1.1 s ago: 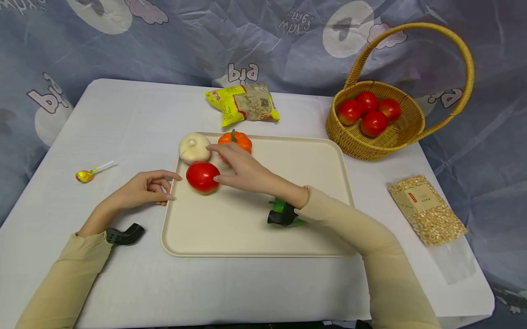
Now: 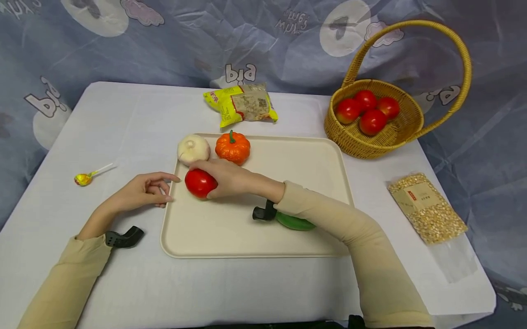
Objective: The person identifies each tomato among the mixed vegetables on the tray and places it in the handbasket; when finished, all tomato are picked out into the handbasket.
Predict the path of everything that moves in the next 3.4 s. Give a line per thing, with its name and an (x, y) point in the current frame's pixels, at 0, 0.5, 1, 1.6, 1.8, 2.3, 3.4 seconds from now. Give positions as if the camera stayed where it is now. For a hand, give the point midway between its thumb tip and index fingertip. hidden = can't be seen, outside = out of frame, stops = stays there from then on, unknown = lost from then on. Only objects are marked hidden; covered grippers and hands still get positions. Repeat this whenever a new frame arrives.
red tomato: (201, 183) (206, 175) (237, 151) (303, 129) (326, 122) (361, 113) (356, 127)
right hand: (203, 184) (207, 176) (240, 153) (311, 129) (334, 122) (368, 112) (363, 126)

